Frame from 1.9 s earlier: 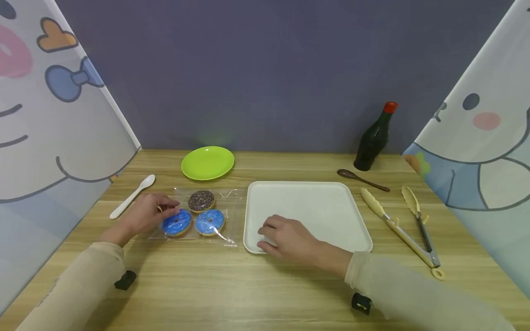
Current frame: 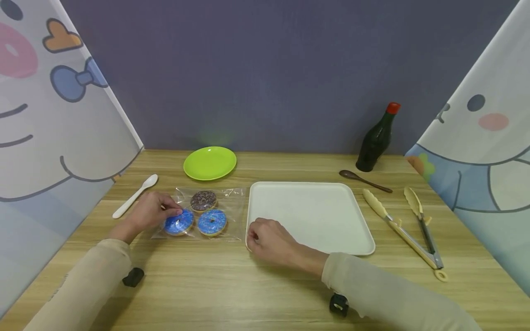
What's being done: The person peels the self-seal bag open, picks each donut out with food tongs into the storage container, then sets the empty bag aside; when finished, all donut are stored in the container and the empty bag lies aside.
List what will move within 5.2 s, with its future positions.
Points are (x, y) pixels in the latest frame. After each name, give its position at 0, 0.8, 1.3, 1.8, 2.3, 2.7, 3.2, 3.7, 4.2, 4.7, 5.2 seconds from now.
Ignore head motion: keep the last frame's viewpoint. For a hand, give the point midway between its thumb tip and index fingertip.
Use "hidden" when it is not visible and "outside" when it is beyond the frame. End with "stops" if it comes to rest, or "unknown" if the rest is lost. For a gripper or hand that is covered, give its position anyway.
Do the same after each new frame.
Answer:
right hand: (249, 244) (236, 225) (248, 222) (246, 218) (238, 208) (245, 203) (248, 204) (239, 200) (249, 197) (251, 200) (247, 218)

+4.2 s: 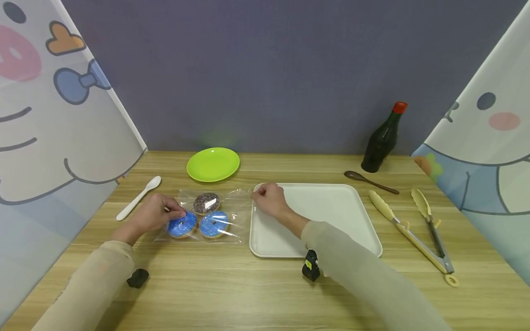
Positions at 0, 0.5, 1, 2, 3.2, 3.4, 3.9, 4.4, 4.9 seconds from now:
right hand: (253, 199) (255, 203) (251, 220) (250, 224) (249, 225) (250, 224) (293, 226) (386, 225) (434, 237)

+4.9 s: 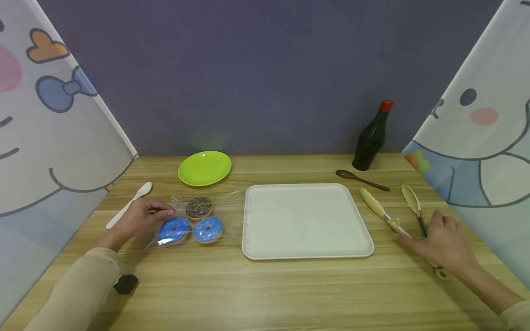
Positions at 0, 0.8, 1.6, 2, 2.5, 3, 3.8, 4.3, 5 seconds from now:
blue frosted donut: (208, 230) (208, 230) (208, 230) (208, 230) (208, 230) (208, 230) (206, 231) (219, 222) (256, 210)
yellow-tipped metal food tongs: (407, 224) (398, 214) (313, 221) (289, 223) (269, 223) (257, 225) (251, 227) (266, 223) (299, 220)
right hand: (423, 233) (412, 228) (329, 230) (303, 231) (282, 230) (270, 228) (265, 231) (280, 229) (315, 227)

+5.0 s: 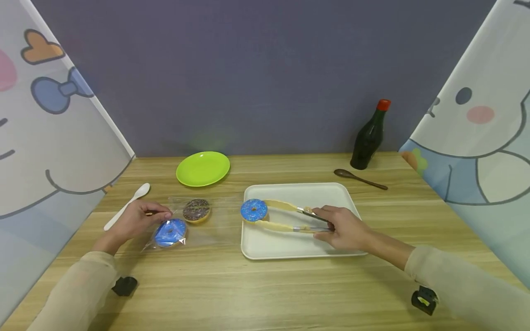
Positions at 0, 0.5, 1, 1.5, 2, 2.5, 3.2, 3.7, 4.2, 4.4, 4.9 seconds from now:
blue frosted donut: (254, 211) (267, 203) stops
yellow-tipped metal food tongs: (297, 220) (307, 214) (308, 214) (303, 221) (280, 228) (256, 226) (238, 223) (236, 223) (236, 223) (236, 224) (244, 230)
right hand: (314, 227) (324, 222) (324, 221) (319, 230) (295, 237) (268, 234) (248, 231) (243, 232) (245, 235) (246, 237) (256, 243)

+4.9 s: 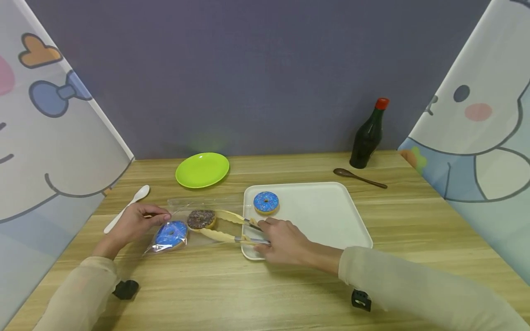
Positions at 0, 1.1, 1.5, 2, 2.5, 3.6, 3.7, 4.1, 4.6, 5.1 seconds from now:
chocolate sprinkle donut: (201, 220) (232, 224) (246, 226) (269, 224) (287, 217) (298, 200) stops
yellow-tipped metal food tongs: (243, 231) (279, 240) (293, 242) (316, 242) (333, 236) (338, 221) (338, 221) (343, 220) (323, 234) (286, 232)
right hand: (255, 243) (293, 250) (310, 253) (334, 254) (351, 248) (356, 233) (357, 233) (363, 233) (341, 246) (303, 242)

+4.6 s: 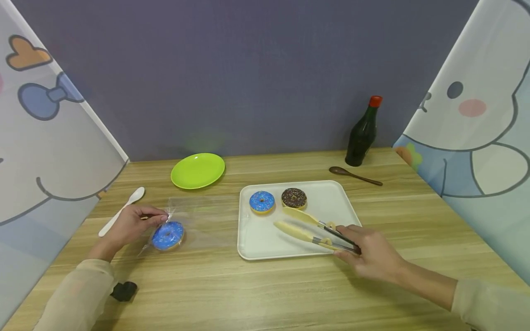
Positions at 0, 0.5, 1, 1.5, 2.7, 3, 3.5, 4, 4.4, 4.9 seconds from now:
blue frosted donut: (168, 235) (168, 235) (168, 235) (168, 235) (168, 235) (168, 235) (170, 236) (179, 232) (207, 229) (237, 227)
yellow-tipped metal food tongs: (319, 233) (281, 232) (258, 233) (239, 228) (216, 230) (215, 229) (216, 232) (227, 230) (255, 232) (285, 237)
right hand: (337, 245) (298, 241) (272, 241) (251, 236) (227, 234) (227, 234) (228, 236) (240, 236) (270, 240) (302, 246)

